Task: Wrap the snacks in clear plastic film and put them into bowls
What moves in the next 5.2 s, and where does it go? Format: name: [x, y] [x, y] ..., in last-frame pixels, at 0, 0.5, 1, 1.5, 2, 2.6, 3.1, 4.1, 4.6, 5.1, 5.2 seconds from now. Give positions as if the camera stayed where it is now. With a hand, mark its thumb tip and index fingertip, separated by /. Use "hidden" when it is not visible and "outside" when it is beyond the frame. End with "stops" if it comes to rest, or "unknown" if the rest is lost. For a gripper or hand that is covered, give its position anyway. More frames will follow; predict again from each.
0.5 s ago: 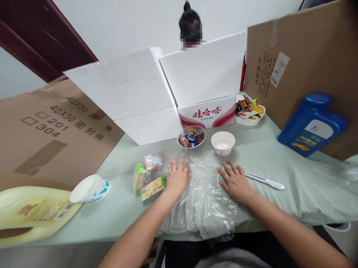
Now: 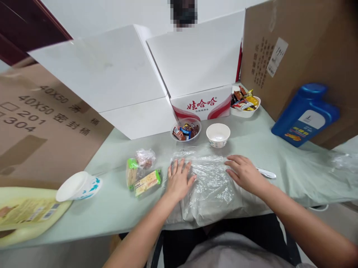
clear plastic film sheet: [206, 188] [207, 186] [205, 173] [204, 171] [205, 173] [208, 177] [207, 175] [221, 194] [209, 178] stops
left hand: [193, 175]/[190, 162] [189, 217]/[189, 199] [174, 181]/[174, 183] [176, 165]/[172, 159] [193, 193]/[193, 177] [175, 185]/[178, 186] [178, 170]/[174, 166] [217, 204]/[220, 192] [205, 202]/[210, 194] [208, 203]/[213, 192] [206, 200]/[207, 186]
right hand: [227, 170]/[224, 164] [242, 208]/[235, 210] [236, 170]/[231, 170] [228, 160]/[228, 153] [224, 198]/[216, 175] [245, 184]/[240, 183] [232, 167]/[234, 161] [248, 220]/[239, 224] [206, 165]/[202, 162] [202, 166]/[200, 163] [201, 166]/[199, 163]

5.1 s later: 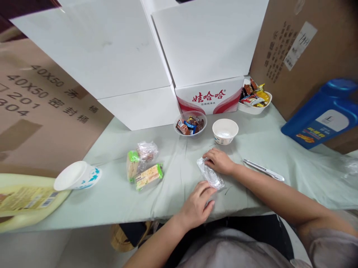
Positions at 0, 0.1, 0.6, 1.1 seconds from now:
left hand: [212, 202]/[217, 191] [210, 198]/[212, 185] [203, 170]/[205, 168] [204, 173]/[208, 174]
right hand: [205, 162]/[203, 159] [205, 162]/[203, 159] [215, 191]/[209, 183] [215, 186]/[210, 186]

